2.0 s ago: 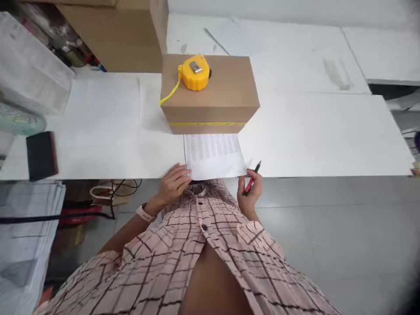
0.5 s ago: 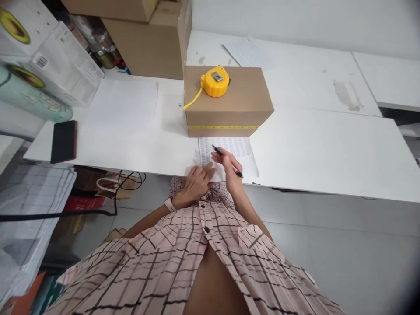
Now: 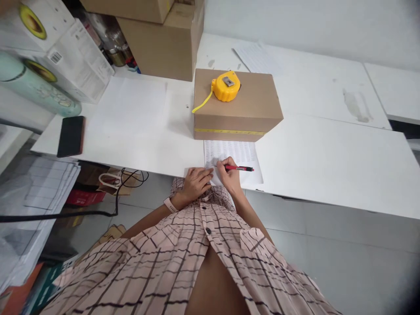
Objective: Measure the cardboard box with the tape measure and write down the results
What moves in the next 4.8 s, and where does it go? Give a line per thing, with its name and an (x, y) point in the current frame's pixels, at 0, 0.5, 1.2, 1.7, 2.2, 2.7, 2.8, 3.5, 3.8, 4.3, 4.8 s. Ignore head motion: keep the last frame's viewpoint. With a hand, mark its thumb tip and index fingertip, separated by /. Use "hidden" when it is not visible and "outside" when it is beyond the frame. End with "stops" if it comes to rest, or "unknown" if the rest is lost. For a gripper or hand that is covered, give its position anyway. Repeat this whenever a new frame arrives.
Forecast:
red and black pen: (237, 168) (232, 168) (231, 168) (232, 168) (234, 167) (233, 167) (233, 167) (235, 167) (234, 166) (233, 167) (254, 173)
right hand: (218, 161)/(221, 168) (216, 162)/(222, 170) (216, 162)/(222, 170) (217, 162)/(223, 170) (217, 162)/(223, 170) (218, 162)/(223, 169) (217, 163)/(223, 169) (219, 162)/(224, 169) (218, 162)/(224, 169) (218, 163)/(224, 169) (245, 160)/(246, 159)

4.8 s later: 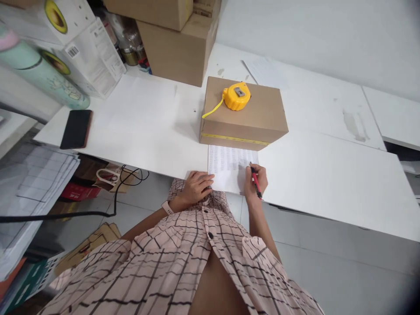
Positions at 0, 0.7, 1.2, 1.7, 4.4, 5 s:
yellow tape measure: (237, 96) (242, 93) (251, 112) hidden (231, 158) (191, 104)
red and black pen: (256, 181) (250, 175) stops
left hand: (211, 187)/(212, 185) (248, 106)/(243, 76) (266, 99)/(258, 95) unknown
right hand: (248, 168)/(249, 167) (268, 170)/(265, 161) (299, 103)/(276, 113) (292, 100)/(296, 104) unknown

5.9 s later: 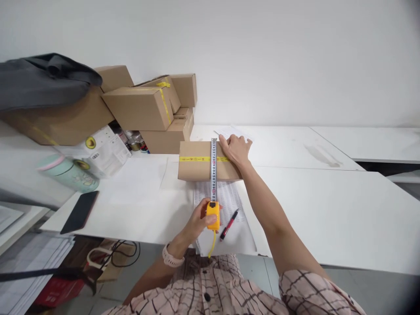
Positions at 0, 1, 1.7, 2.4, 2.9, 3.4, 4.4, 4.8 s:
yellow tape measure: (213, 216) (222, 223) (212, 243) (216, 250) (214, 255) (204, 173) (204, 167) (204, 167)
cardboard box with yellow tape stripe: (209, 161) (209, 162) (207, 164) (214, 177) stops
left hand: (217, 216)/(214, 205) (228, 227)/(223, 212) (219, 257)/(213, 228) (222, 270)/(217, 238) (221, 278)/(210, 228) (208, 189)/(206, 170) (218, 252)/(221, 240) (218, 252)/(221, 238)
right hand: (220, 136)/(226, 145) (214, 138)/(224, 144) (218, 138)/(225, 142) (249, 178)/(238, 177) (243, 222)/(243, 227) (231, 219)/(238, 212) (217, 218)/(215, 218) (215, 220)/(221, 226)

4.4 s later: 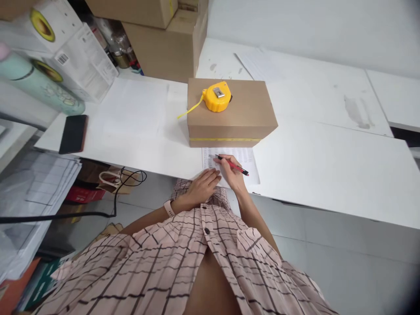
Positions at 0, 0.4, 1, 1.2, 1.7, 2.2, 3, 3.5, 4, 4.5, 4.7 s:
right hand: (222, 160)/(220, 160) (220, 161)/(224, 167) (220, 162)/(225, 169) (219, 162)/(225, 169) (220, 162)/(226, 169) (220, 162)/(226, 169) (221, 163)/(227, 169) (221, 162)/(227, 168) stops

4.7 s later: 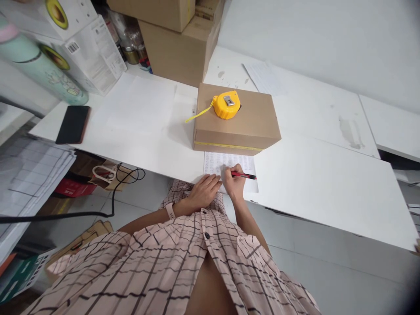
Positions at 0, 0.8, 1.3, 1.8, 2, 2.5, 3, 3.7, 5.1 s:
yellow tape measure: (227, 105) (236, 109) (215, 119) (173, 94) (182, 96) (179, 103) (224, 170) (230, 179) (220, 188)
red and black pen: (241, 174) (283, 190) stops
cardboard box with yellow tape stripe: (235, 120) (235, 120) (235, 120) (235, 120) (235, 120) (235, 120) (235, 120) (235, 120) (239, 106)
left hand: (216, 191)/(221, 183) (244, 122)/(241, 94) (223, 117)/(221, 99) (175, 82)/(171, 80) (183, 84)/(179, 81) (187, 102)/(184, 87) (244, 172)/(241, 169) (243, 179)/(236, 166) (233, 194)/(229, 180)
right hand: (228, 167)/(232, 175) (270, 168)/(267, 159) (302, 120)/(285, 138) (276, 107)/(271, 120) (275, 106)/(265, 119) (300, 88)/(286, 107) (244, 76)/(241, 91) unknown

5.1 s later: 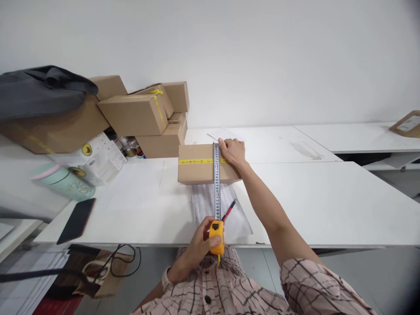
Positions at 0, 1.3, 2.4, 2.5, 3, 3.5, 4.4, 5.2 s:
yellow tape measure: (216, 237) (163, 207) (210, 262) (211, 256) (195, 172) (203, 161) stops
red and black pen: (228, 211) (228, 211) (228, 211) (228, 211) (228, 211) (232, 219) (207, 208) (202, 209)
cardboard box with yellow tape stripe: (208, 164) (211, 187) (212, 169) stops
left hand: (222, 237)/(219, 225) (163, 208)/(157, 197) (215, 282)/(217, 240) (218, 278)/(215, 229) (208, 191)/(195, 165) (211, 174)/(208, 163) (226, 248)/(226, 229) (226, 246)/(225, 228)
right hand: (219, 139)/(221, 150) (238, 187)/(239, 179) (285, 193)/(264, 199) (271, 206)/(251, 218) (234, 204)/(237, 212) (238, 205)/(234, 203) (218, 210)/(224, 217) (218, 212)/(223, 218)

